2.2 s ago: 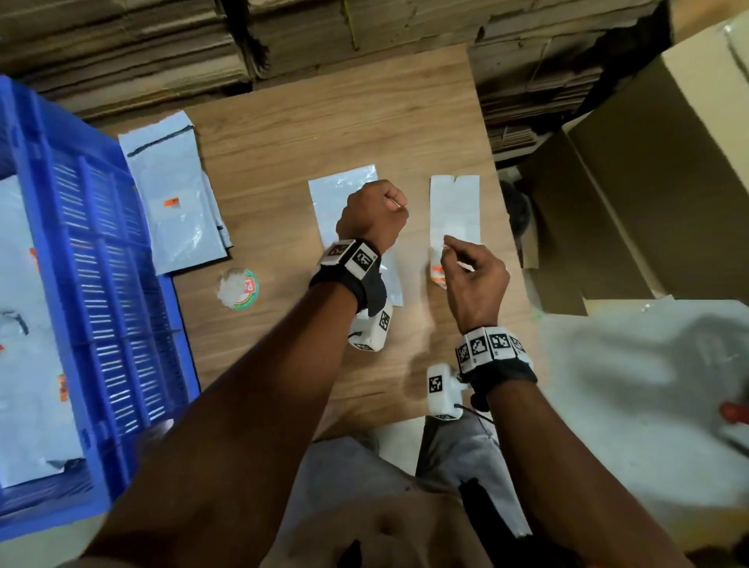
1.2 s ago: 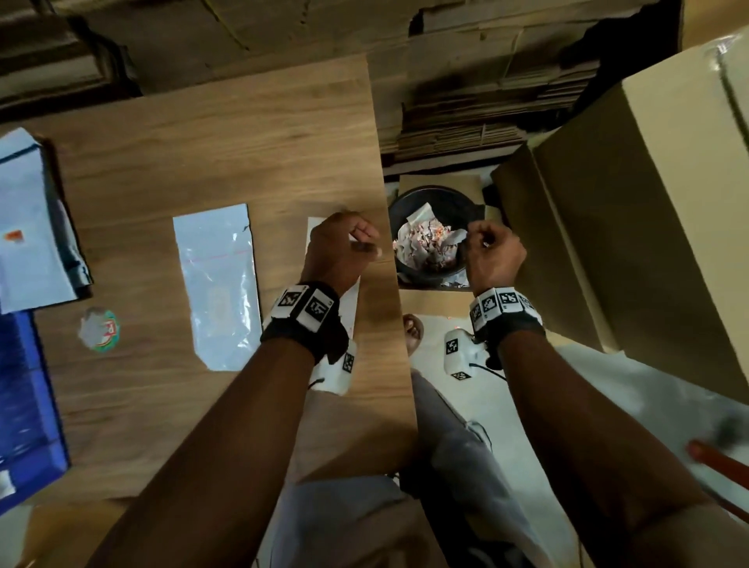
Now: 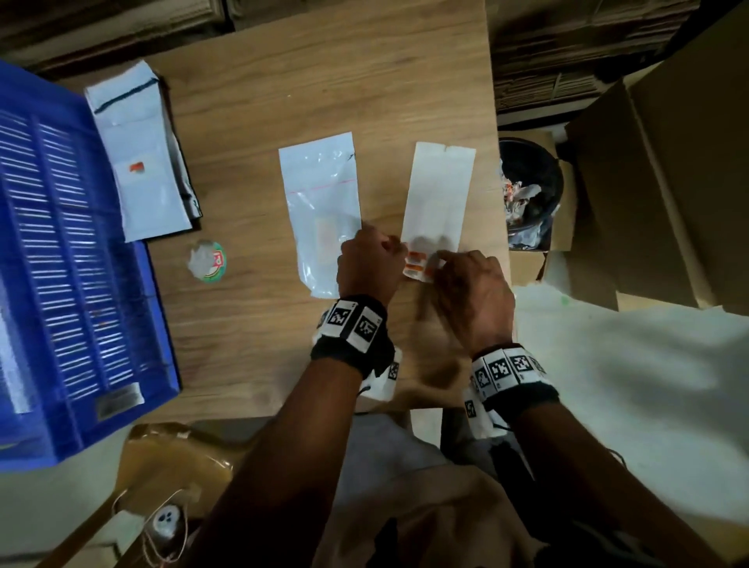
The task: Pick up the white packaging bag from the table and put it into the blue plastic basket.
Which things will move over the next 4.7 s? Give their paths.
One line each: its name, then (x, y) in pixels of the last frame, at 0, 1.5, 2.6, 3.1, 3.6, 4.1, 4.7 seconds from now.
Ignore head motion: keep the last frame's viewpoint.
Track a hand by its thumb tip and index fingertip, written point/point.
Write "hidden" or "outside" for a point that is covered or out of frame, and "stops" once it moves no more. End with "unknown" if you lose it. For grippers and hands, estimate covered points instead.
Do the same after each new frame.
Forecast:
white label backing sheet: (438, 208) (425, 208) (433, 214) (432, 218) (444, 217) (408, 231) (417, 228)
small orange barcode sticker: hidden hidden hidden (433, 247) (437, 238) (429, 261) (449, 255)
left hand: (403, 244)/(395, 242) (391, 273)/(399, 262) (393, 271)/(400, 263) (397, 270)/(401, 272) (389, 277)/(394, 274) (385, 253)/(399, 236) (406, 243)/(423, 224)
right hand: (439, 281)/(437, 261) (408, 265)/(407, 256) (437, 253)/(433, 257) (451, 245)/(444, 248) (451, 238)/(446, 239) (432, 255)/(434, 266) (461, 254)/(454, 256)

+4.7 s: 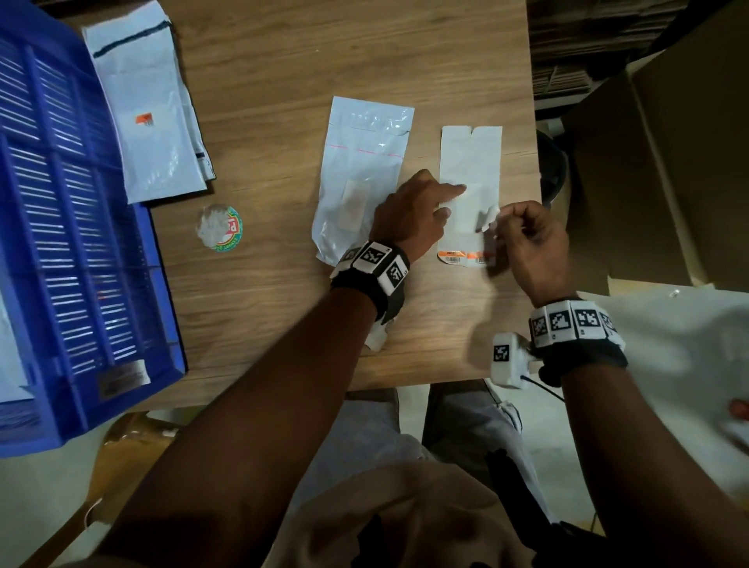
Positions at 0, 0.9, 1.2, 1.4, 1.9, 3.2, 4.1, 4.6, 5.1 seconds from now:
small orange barcode sticker: (489, 217) (466, 201) (465, 200) (463, 196) (459, 204) (405, 208) (347, 201) stops
left hand: (443, 206)/(460, 186) (432, 217)/(457, 197) (431, 215)/(453, 195) (426, 210)/(448, 196) (436, 195)/(447, 202) (386, 208)/(387, 210) (345, 215)/(351, 225) (352, 214)/(357, 232) (338, 218)/(328, 231)
right hand: (503, 215)/(495, 218) (474, 204)/(470, 200) (483, 205)/(465, 209) (477, 210)/(468, 203) (471, 206)/(467, 208) (421, 203)/(420, 206) (356, 192)/(352, 191) (359, 191)/(355, 195) (353, 189)/(358, 182)

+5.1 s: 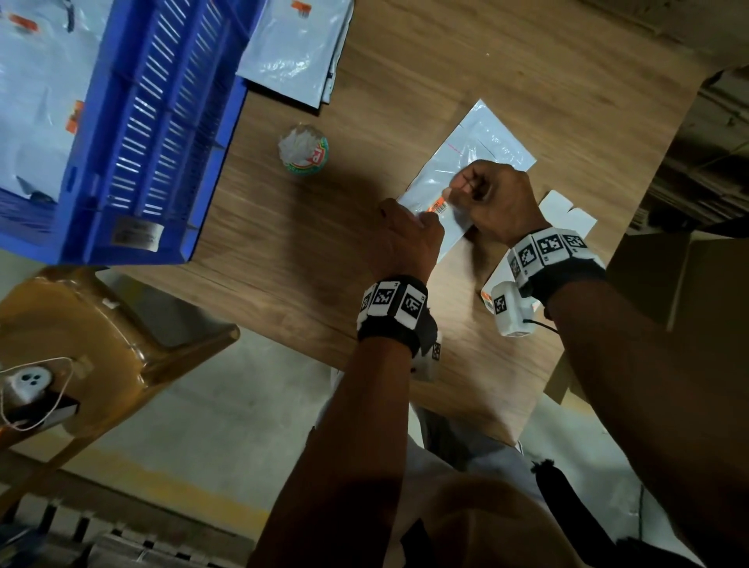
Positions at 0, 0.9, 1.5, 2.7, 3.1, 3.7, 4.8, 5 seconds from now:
glossy white packaging bag: (454, 169) (454, 169) (454, 169) (481, 146) outside outside outside outside
small orange barcode sticker: (439, 204) (436, 208) (436, 208) (461, 168) (479, 48) outside outside outside
left hand: (420, 211)/(401, 215) (429, 219)/(407, 220) (424, 222)/(409, 224) (441, 171)/(422, 154) outside/(444, 27) outside outside outside
right hand: (447, 194)/(454, 191) (454, 200)/(454, 191) (451, 194)/(455, 192) (495, 172)/(509, 171) (549, 42)/(568, 38) outside outside (59, 15)/(133, 13)

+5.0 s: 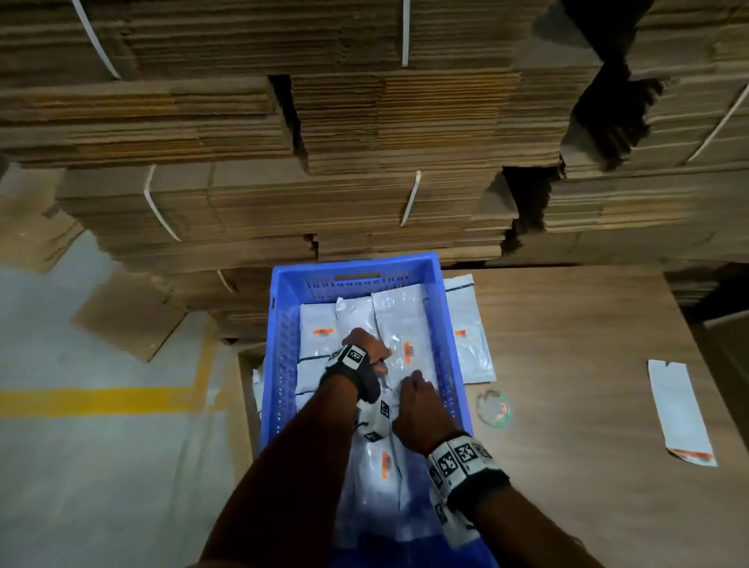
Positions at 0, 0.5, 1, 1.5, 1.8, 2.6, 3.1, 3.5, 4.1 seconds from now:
white packaging bag with black stripe: (468, 329) (468, 329) (468, 329) (468, 329) (468, 329) (465, 327) (477, 333) (487, 331) (553, 369)
left hand: (391, 355)/(382, 356) (386, 344)/(387, 319) (408, 322)/(408, 323) (501, 341)/(503, 333) (490, 386)/(497, 376) (466, 362)/(448, 365) (470, 353)/(462, 366) (473, 348)/(467, 359) (527, 373)/(530, 379)
right hand: (396, 412)/(408, 387) (398, 413)/(413, 377) (480, 375)/(472, 378) (565, 379)/(559, 376) (545, 371)/(543, 361) (498, 366)/(506, 370) (512, 365)/(502, 360) (531, 361)/(512, 351) (585, 401)/(571, 392)

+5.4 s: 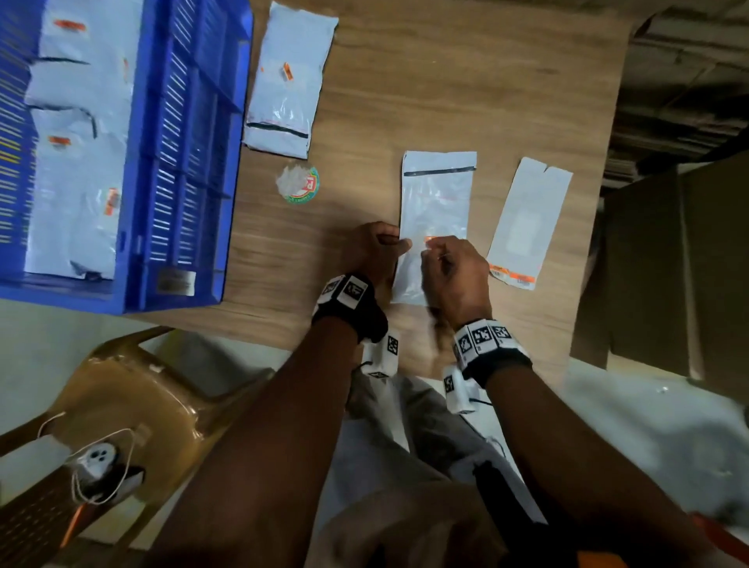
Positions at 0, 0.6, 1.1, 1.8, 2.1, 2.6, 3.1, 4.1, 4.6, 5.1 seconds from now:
left hand: (418, 241)/(402, 243) (406, 251)/(406, 212) (406, 250)/(405, 211) (406, 248)/(405, 211) (407, 250)/(408, 212) (426, 237)/(439, 223) (467, 222)/(478, 222) (610, 235)/(599, 221) (593, 230)/(603, 192) (593, 231)/(602, 198)
right hand: (431, 251)/(430, 244) (424, 247)/(430, 242) (427, 250)/(429, 258) (455, 244)/(453, 249) (452, 248)/(456, 253) (513, 255)/(498, 245) (556, 251)/(551, 252) (665, 248)/(656, 233) (672, 220)/(653, 221) (674, 214)/(657, 210)

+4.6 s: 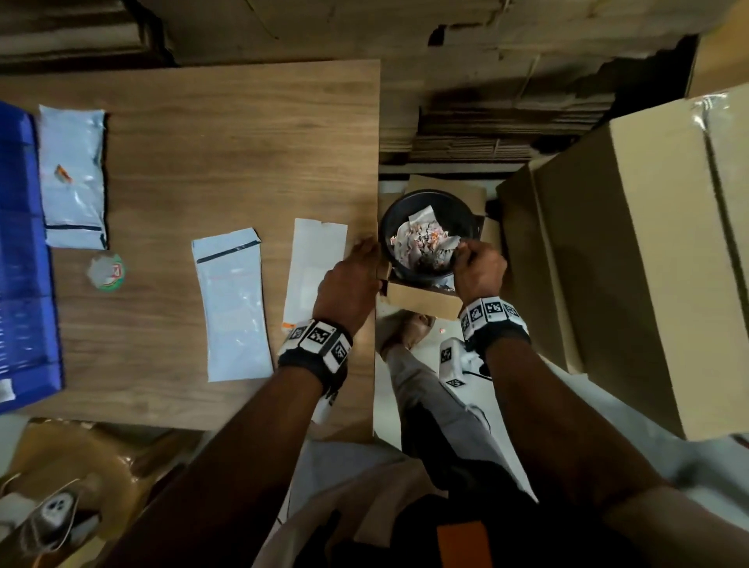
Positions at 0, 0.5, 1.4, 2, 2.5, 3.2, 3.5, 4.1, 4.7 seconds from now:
left hand: (368, 280)/(378, 239) (369, 280)/(380, 244) (374, 268)/(379, 255) (266, 330)/(264, 329) (286, 343)/(282, 338) (282, 339)/(281, 333) (299, 319)/(284, 327) (298, 313)/(293, 309) (297, 316)/(294, 309)
right hand: (469, 246)/(460, 246) (473, 239)/(461, 235) (470, 254)/(462, 262) (316, 331)/(311, 324) (314, 340)/(313, 328) (302, 341)/(302, 337) (299, 343)/(300, 342) (281, 355)/(289, 358) (286, 355)/(292, 357)

